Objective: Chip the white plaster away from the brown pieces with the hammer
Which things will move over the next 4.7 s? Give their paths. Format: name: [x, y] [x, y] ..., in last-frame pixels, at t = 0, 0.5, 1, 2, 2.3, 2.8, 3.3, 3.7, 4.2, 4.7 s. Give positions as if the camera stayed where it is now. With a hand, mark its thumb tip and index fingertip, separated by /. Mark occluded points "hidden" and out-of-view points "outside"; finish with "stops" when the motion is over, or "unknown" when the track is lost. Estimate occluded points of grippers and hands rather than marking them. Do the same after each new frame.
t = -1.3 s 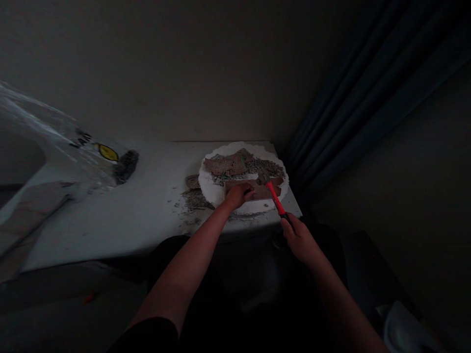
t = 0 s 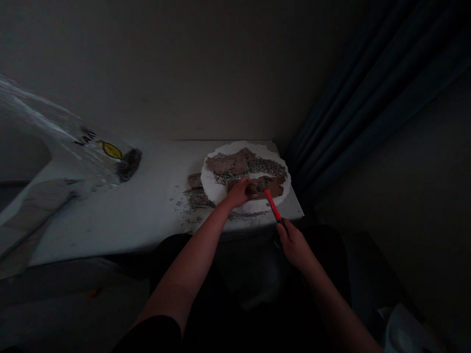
hammer with red and black handle: [273, 206] [277, 207] [281, 208] [282, 208] [282, 207] [282, 207] [282, 207] [282, 202] [277, 205] [273, 205]
left hand: [255, 196]/[255, 187] [235, 183]/[241, 174] [198, 209]/[199, 207] [252, 186]/[252, 188] [257, 190]/[257, 191] [257, 190]/[257, 191] [258, 191]/[258, 192] [258, 192]/[256, 193] [257, 193]/[256, 194] [245, 188]/[252, 180]

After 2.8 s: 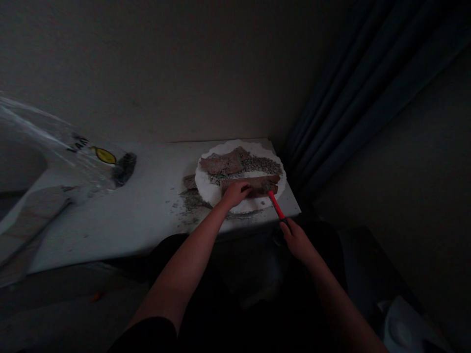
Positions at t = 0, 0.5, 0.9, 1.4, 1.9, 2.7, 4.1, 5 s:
hammer with red and black handle: [277, 206] [276, 205] [275, 201] [270, 204] [266, 204] [273, 206] stops
left hand: [252, 189]/[252, 191] [252, 190]/[252, 192] [253, 191]/[251, 192] [252, 193]/[251, 193] [239, 188]/[246, 180] [185, 205]/[185, 203] [251, 185]/[250, 190] [252, 188]/[250, 193]

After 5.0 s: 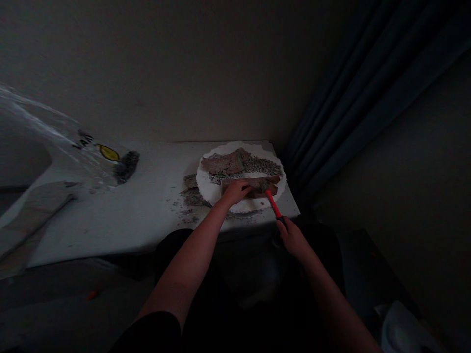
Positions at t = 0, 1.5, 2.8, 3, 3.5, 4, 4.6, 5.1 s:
left hand: [252, 188]/[249, 193] [255, 191]/[251, 193] [256, 191]/[252, 194] [256, 192]/[252, 195] [256, 193]/[251, 196] [251, 200]/[249, 186] [235, 188]/[236, 180] [196, 208]/[197, 207]

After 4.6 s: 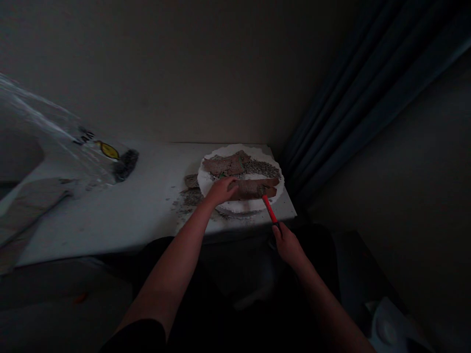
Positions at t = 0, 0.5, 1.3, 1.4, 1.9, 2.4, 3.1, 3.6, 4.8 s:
hammer with red and black handle: [270, 211] [271, 212] [271, 211] [272, 212] [274, 211] [274, 211] [275, 202] [275, 203] [272, 209]
left hand: [236, 188]/[237, 181] [197, 208]/[197, 206] [243, 185]/[243, 185] [250, 186]/[249, 187] [255, 189]/[253, 193] [255, 189]/[254, 193] [256, 192]/[254, 192] [256, 193]/[254, 194] [244, 185]/[250, 178]
right hand: [274, 226]/[272, 227] [275, 226]/[273, 228] [274, 227]/[272, 228] [275, 227]/[272, 228] [276, 226]/[273, 229] [276, 227]/[273, 229] [277, 216]/[273, 221] [277, 218]/[274, 222] [274, 225]/[271, 225]

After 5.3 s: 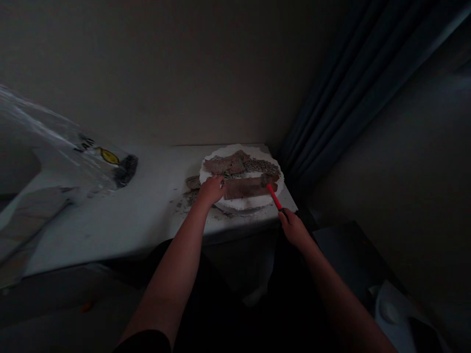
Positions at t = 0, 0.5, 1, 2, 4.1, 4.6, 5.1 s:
hammer with red and black handle: [276, 200] [270, 172] [265, 179] stops
left hand: [224, 186]/[225, 184] [231, 202]/[224, 203] [231, 209]/[223, 210] [293, 246]/[306, 249] [271, 258]/[269, 251] [276, 263]/[269, 256] [277, 263]/[269, 254]
right hand: [280, 212]/[277, 213] [272, 181]/[278, 179] [267, 190]/[269, 180] [232, 260]/[232, 244] unknown

